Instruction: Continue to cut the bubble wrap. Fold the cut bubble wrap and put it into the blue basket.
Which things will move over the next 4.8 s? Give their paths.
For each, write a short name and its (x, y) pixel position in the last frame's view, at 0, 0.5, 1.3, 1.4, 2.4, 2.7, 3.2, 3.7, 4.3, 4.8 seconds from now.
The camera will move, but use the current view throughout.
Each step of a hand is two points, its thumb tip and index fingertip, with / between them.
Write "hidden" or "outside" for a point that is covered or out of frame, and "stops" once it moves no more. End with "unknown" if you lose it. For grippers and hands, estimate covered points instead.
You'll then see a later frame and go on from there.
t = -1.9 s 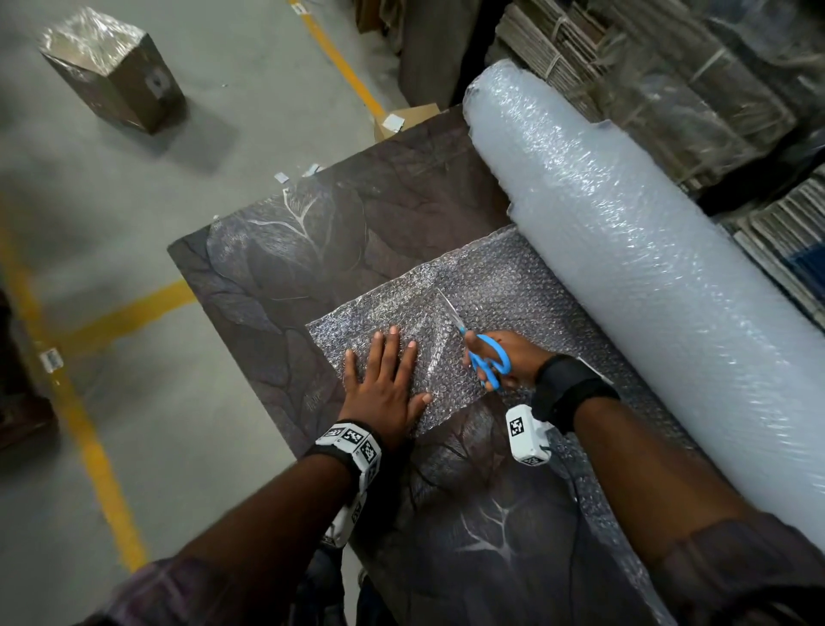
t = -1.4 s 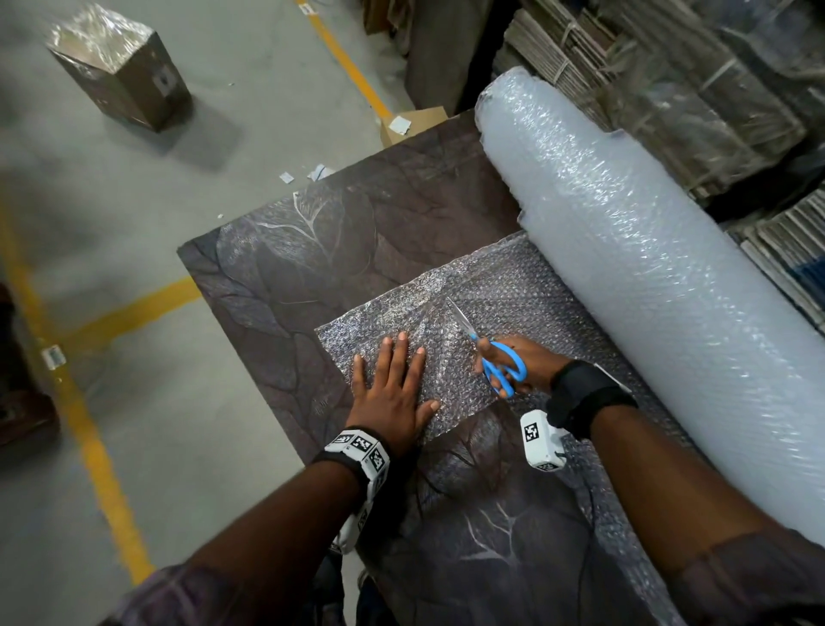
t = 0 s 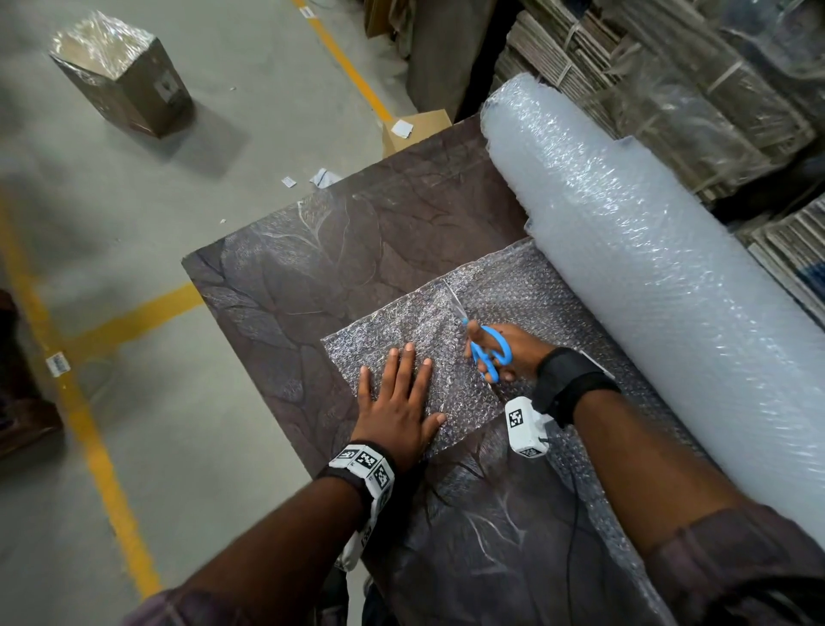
blue-handled scissors: (476, 334) (473, 327) (465, 317) (464, 317) (524, 377) (518, 396) (507, 416) (519, 422) stops
small cut piece of bubble wrap: (410, 361) (411, 364) (407, 366) (406, 366) (403, 375) (401, 391) (393, 425) (407, 423) (402, 423) (381, 451)
left hand: (442, 414)/(425, 361) (441, 414)/(424, 363) (439, 416)/(422, 365) (439, 416)/(422, 365) (429, 422)/(414, 368) (430, 428)/(414, 378) (405, 454)/(400, 405) (324, 435)/(351, 401) (289, 440)/(316, 401) (281, 443)/(291, 430)
right hand: (464, 319)/(467, 355) (461, 313)/(466, 348) (450, 306)/(459, 338) (448, 308)/(459, 338) (528, 398)/(545, 389) (526, 423)/(542, 416) (513, 466)/(517, 442) (391, 496)/(427, 468) (329, 534)/(390, 489) (339, 550)/(365, 533)

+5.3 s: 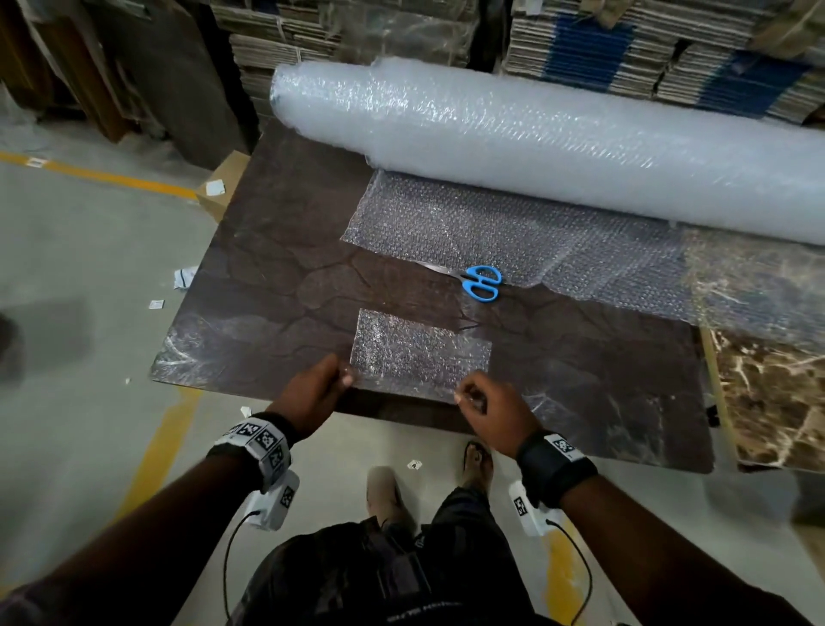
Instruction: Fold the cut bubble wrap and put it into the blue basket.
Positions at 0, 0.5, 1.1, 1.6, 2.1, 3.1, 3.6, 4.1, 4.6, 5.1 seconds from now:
small cut piece of bubble wrap: (419, 359) (426, 354) (426, 350) (430, 347) (431, 350) (567, 422) outside outside outside outside
left hand: (349, 379)/(342, 381) (377, 359)/(363, 336) (377, 360)/(357, 339) (406, 378)/(405, 345) (402, 383)/(401, 342) (492, 393)/(500, 377) (776, 512)/(777, 494) outside outside outside
right hand: (459, 397)/(462, 397) (470, 345)/(476, 346) (462, 341)/(470, 341) (418, 390)/(420, 347) (461, 383)/(474, 340) (596, 433)/(598, 432) outside outside outside outside

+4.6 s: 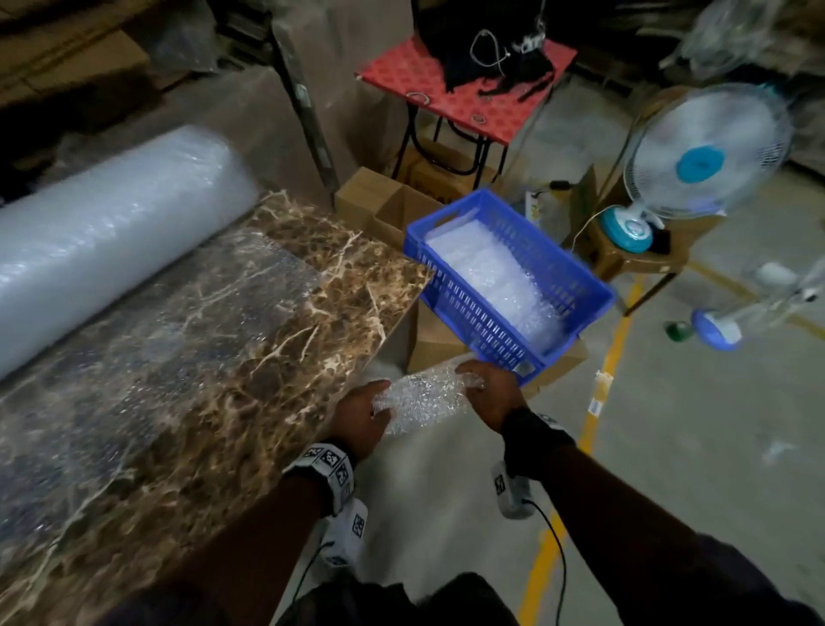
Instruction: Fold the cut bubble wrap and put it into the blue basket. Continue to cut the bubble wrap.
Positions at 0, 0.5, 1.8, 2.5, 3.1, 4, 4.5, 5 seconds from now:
small cut piece of bubble wrap: (425, 398) (533, 286) (540, 315) (546, 309) (559, 287) hidden hidden hidden
left hand: (394, 412)/(389, 385) (513, 297)/(501, 298) (524, 334)/(511, 339) (515, 321)/(504, 325) (446, 346)/(436, 352) outside outside outside
right hand: (474, 387)/(457, 377) (545, 295)/(536, 291) (539, 328)/(537, 325) (529, 313)/(535, 317) (474, 311)/(481, 311) outside outside outside

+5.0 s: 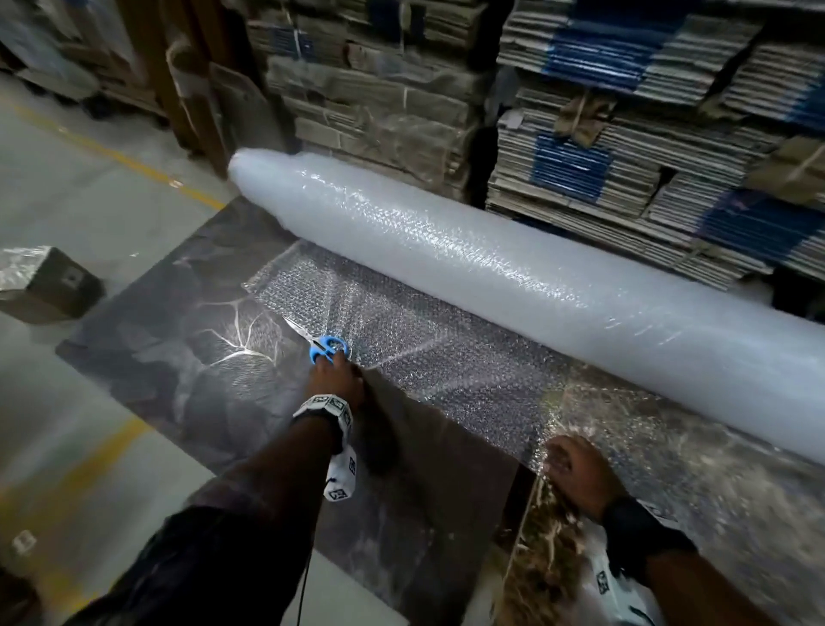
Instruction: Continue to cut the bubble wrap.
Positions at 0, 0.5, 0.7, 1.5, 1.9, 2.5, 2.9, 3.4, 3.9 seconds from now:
blue-handled scissors: (320, 345) (348, 397) (397, 437) outside outside stops
large roll of bubble wrap: (535, 290) (535, 290) (535, 290) (535, 290) (535, 290) (535, 290) (535, 290) (634, 384) (648, 397)
left hand: (355, 377)/(340, 358) (373, 424)/(372, 417) (414, 472)/(424, 457) outside (629, 589)/(629, 555) (570, 502)/(569, 487) (560, 529)/(563, 504) (618, 621)/(589, 589) outside/(599, 606)
right hand: (549, 471)/(545, 453) (574, 490)/(572, 477) (646, 536)/(642, 524) outside outside outside/(822, 619) outside outside outside

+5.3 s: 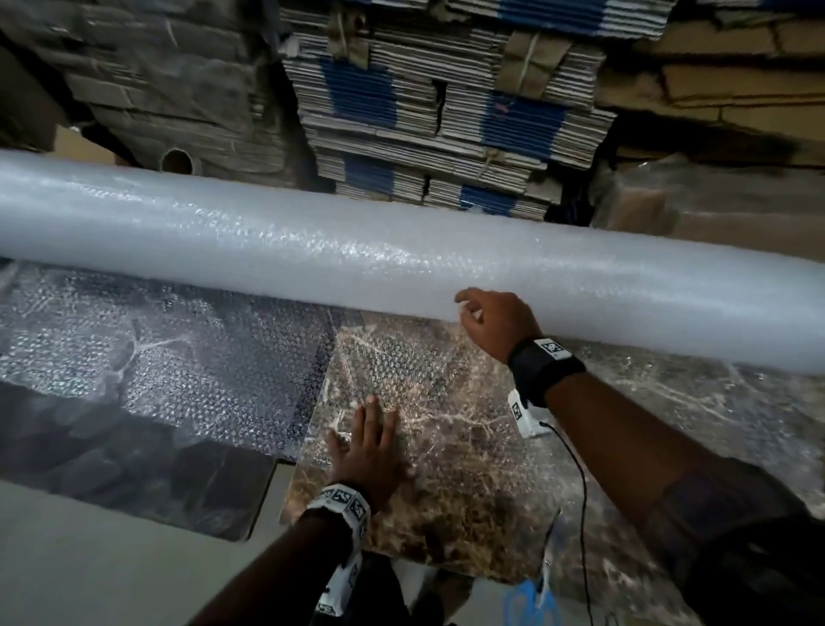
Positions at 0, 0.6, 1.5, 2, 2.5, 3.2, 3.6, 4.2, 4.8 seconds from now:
large roll of bubble wrap: (406, 259) (400, 232) (423, 230) (423, 230) (437, 236) (437, 257) (443, 270) (440, 279) (440, 279)
left hand: (414, 464)/(391, 408) (416, 472)/(391, 409) (411, 464)/(392, 410) (376, 479)/(359, 452) (357, 477)/(355, 456) (350, 493)/(353, 483) (348, 525)/(352, 503) (380, 486)/(372, 472) (429, 491)/(393, 417)
right hand: (463, 308)/(456, 299) (467, 279)/(475, 237) (528, 376)/(525, 337) (623, 510)/(633, 484) (646, 527)/(637, 497) (666, 586)/(651, 572) (672, 609)/(656, 587) (611, 521)/(617, 518) (445, 377)/(434, 339)

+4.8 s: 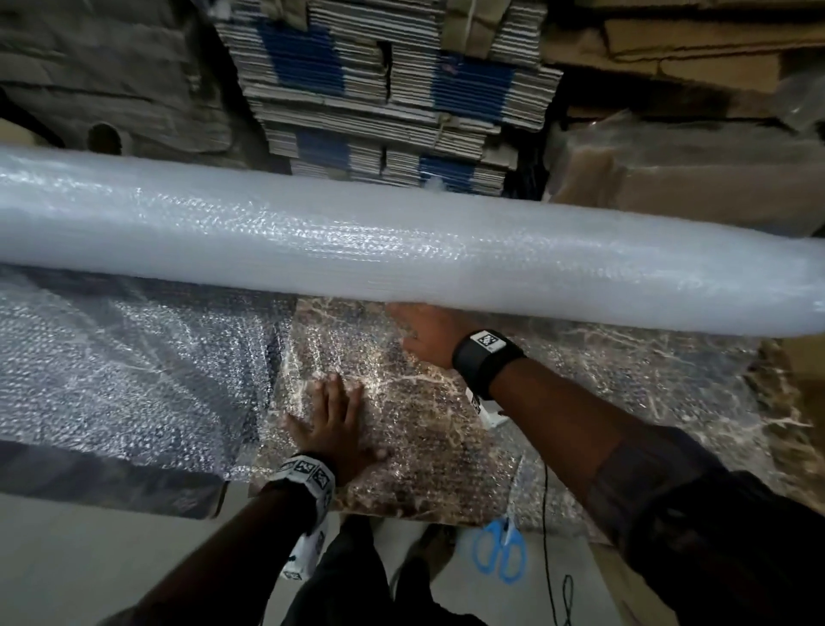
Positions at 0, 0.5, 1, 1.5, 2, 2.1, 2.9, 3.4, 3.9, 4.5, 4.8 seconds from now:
blue-handled scissors: (505, 530) (505, 530) (505, 530) (505, 530) (505, 530) (505, 530) (505, 527) (530, 561) (703, 599) (784, 496) (818, 470)
large roll of bubble wrap: (393, 244) (378, 211) (363, 193) (409, 196) stops
left hand: (395, 449)/(355, 383) (389, 454)/(355, 388) (390, 454)/(353, 388) (393, 456)/(358, 389) (384, 451)/(357, 390) (376, 452)/(352, 395) (450, 549)/(456, 542) (450, 549)/(470, 550) (605, 543)/(613, 538) (719, 568)/(713, 523) (770, 543)/(767, 499)
right hand: (403, 337)/(390, 301) (409, 272)/(391, 238) (412, 257)/(401, 219) (444, 323)/(427, 289) (556, 438)/(586, 409) (567, 460)/(595, 435) (493, 558)/(521, 542) (533, 588)/(550, 563) (699, 625)/(709, 614) (787, 507)/(778, 504) (819, 484)/(810, 476)

